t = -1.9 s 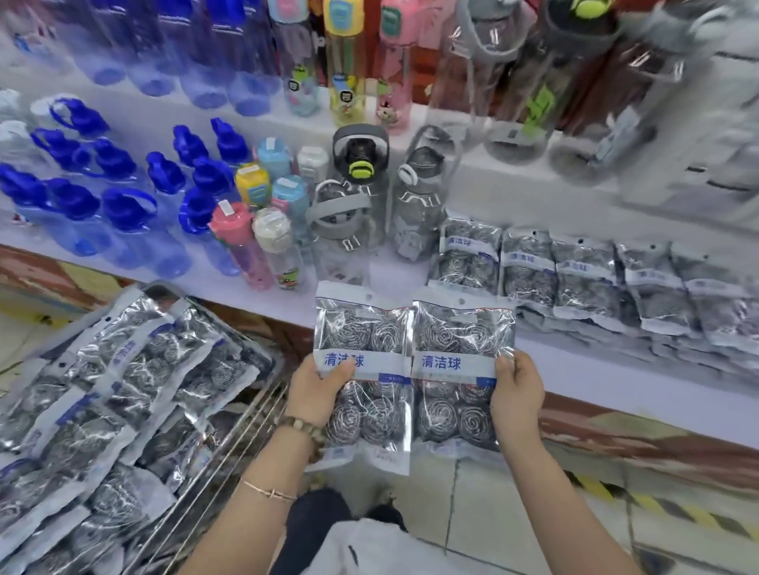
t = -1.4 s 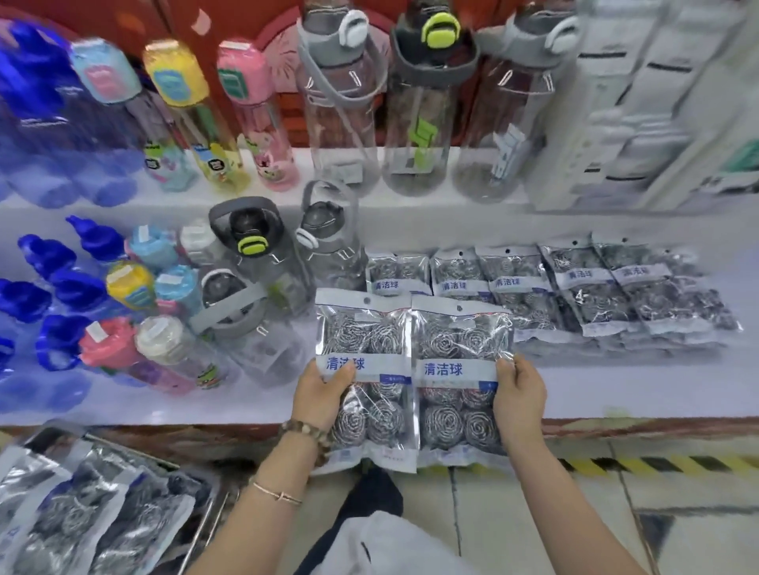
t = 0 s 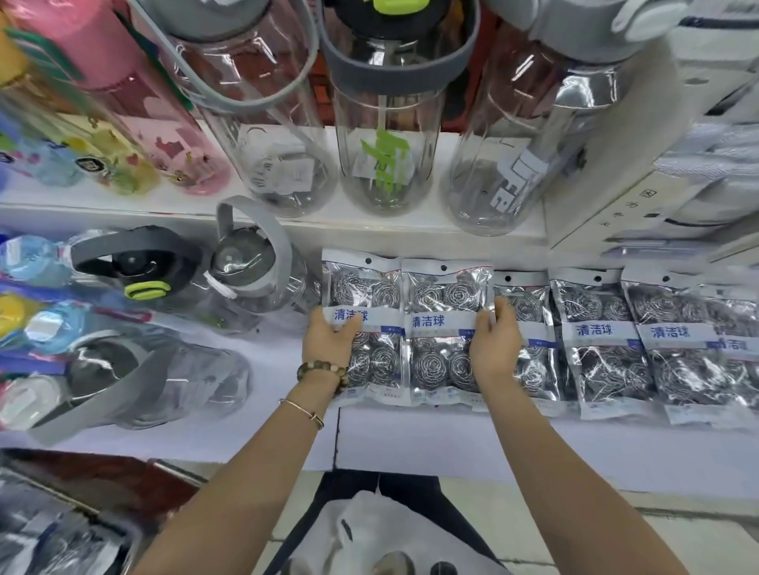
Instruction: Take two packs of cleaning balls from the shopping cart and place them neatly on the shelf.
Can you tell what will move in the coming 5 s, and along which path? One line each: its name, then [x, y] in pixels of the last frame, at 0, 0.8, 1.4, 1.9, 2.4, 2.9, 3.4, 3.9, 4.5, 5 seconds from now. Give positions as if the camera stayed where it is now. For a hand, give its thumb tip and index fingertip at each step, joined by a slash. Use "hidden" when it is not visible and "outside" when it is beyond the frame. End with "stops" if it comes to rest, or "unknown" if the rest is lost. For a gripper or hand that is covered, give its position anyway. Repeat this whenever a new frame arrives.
left hand: [359, 313]/[337, 317] [402, 359]/[380, 307] [395, 356]/[378, 314] [313, 415]/[289, 387] outside outside outside outside outside outside
right hand: [484, 310]/[495, 298] [420, 349]/[435, 328] [428, 344]/[436, 308] [360, 383]/[347, 356] outside/[190, 558] outside outside outside outside outside

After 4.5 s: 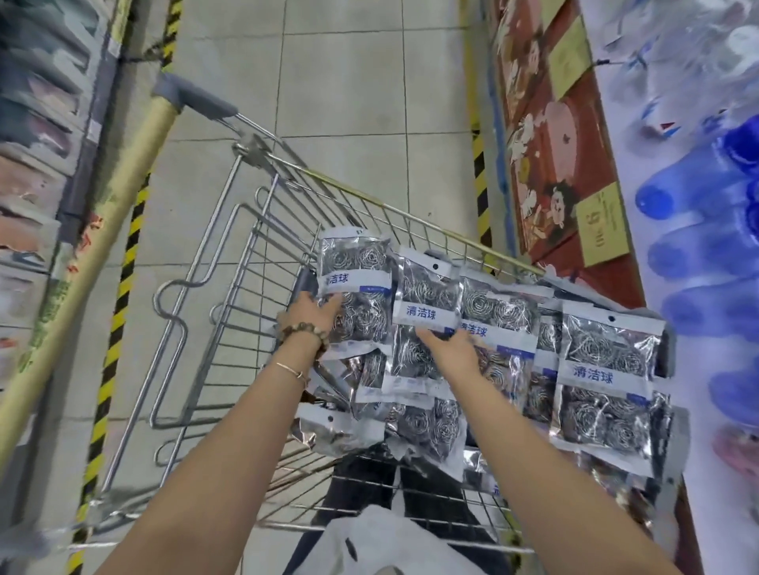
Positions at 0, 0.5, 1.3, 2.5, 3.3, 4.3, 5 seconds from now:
silver pack of cleaning balls: [355, 290] [355, 297] [373, 333] outside outside outside outside
silver pack of cleaning balls: [423, 322] [423, 327] [473, 363] outside outside outside outside
left hand: [345, 290]/[311, 298] [358, 292]/[319, 305] [369, 335]/[336, 307] outside/[633, 525] outside outside outside
right hand: [414, 325]/[442, 331] [407, 328]/[430, 328] [448, 368]/[498, 360] outside outside outside outside

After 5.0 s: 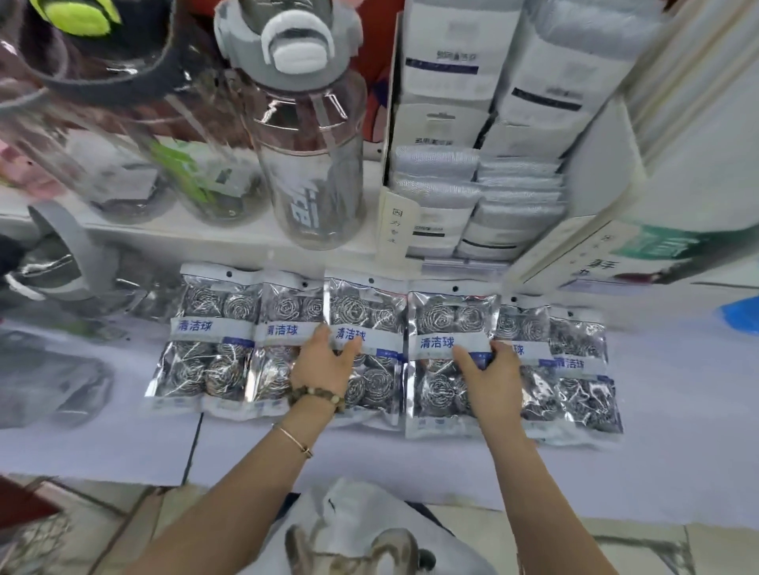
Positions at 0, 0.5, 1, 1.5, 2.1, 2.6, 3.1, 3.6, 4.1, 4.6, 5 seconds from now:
silver pack of cleaning balls: [449, 353] [445, 355] [442, 355] [432, 357] stops
left hand: [360, 335]/[332, 328] [388, 370]/[368, 336] [389, 368]/[374, 326] [329, 376]/[323, 342] outside outside outside outside outside outside outside
right hand: [456, 344]/[490, 341] [432, 370]/[449, 342] [426, 370]/[445, 343] [396, 370]/[410, 328] [38, 538]/[31, 488] outside outside outside outside outside outside

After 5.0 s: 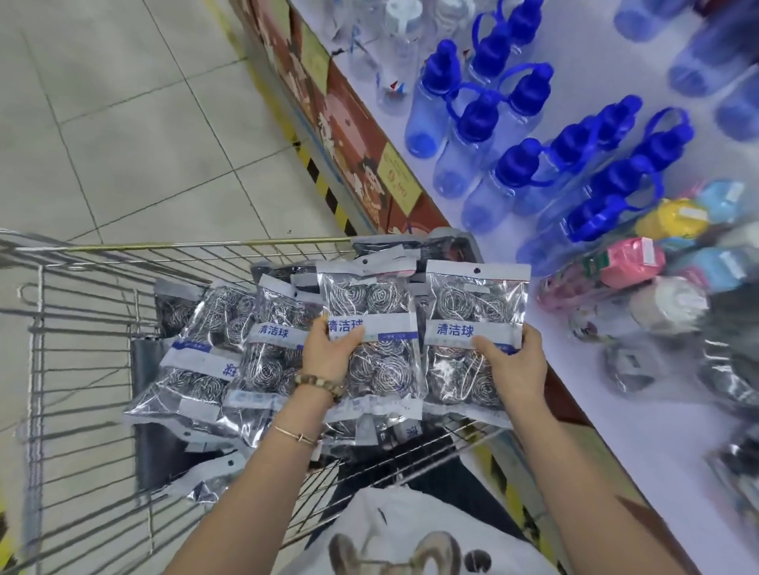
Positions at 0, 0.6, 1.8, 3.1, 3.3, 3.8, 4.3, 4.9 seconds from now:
silver pack of cleaning balls: [371, 336] [518, 382] outside outside outside outside outside outside
silver pack of cleaning balls: [473, 339] [632, 440] outside outside outside outside outside outside
left hand: [363, 328]/[328, 311] [523, 368]/[489, 335] outside outside outside outside outside outside
right hand: [475, 336]/[506, 326] [639, 442]/[680, 443] outside outside outside outside outside outside

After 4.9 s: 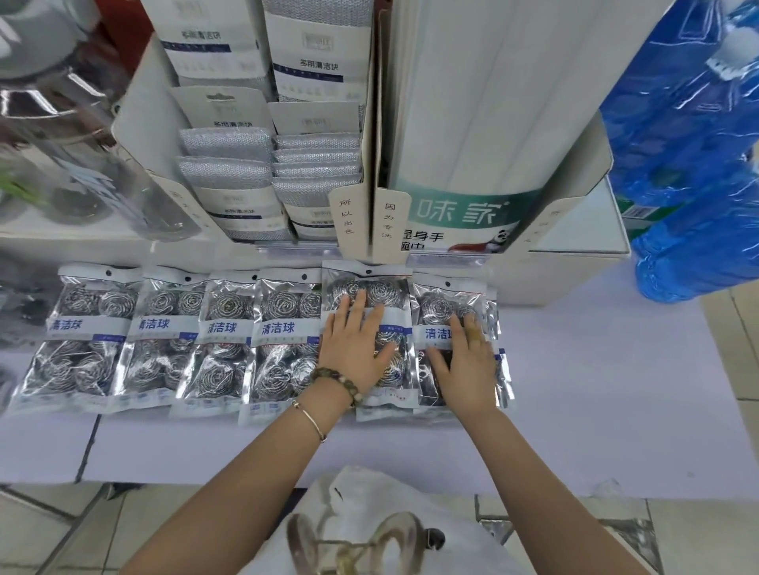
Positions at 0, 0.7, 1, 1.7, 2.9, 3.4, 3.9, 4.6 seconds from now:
left hand: [394, 336]/[379, 297] [238, 376]/[233, 349] [71, 482]/[54, 455] outside outside outside outside outside
right hand: [430, 344]/[454, 315] [291, 375]/[292, 334] [137, 454]/[135, 410] outside outside outside outside outside

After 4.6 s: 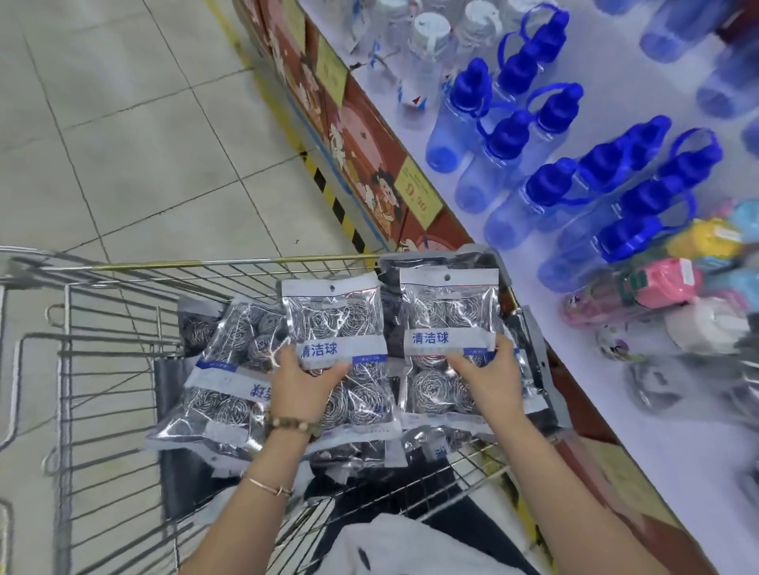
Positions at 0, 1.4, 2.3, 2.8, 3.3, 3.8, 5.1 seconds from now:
silver pack of cleaning balls: [338, 356] outside outside outside outside outside outside
silver pack of cleaning balls: [448, 346] outside outside outside outside outside outside
left hand: [349, 362]/[304, 346] outside outside outside outside outside outside
right hand: [443, 350]/[477, 339] outside outside outside outside outside outside

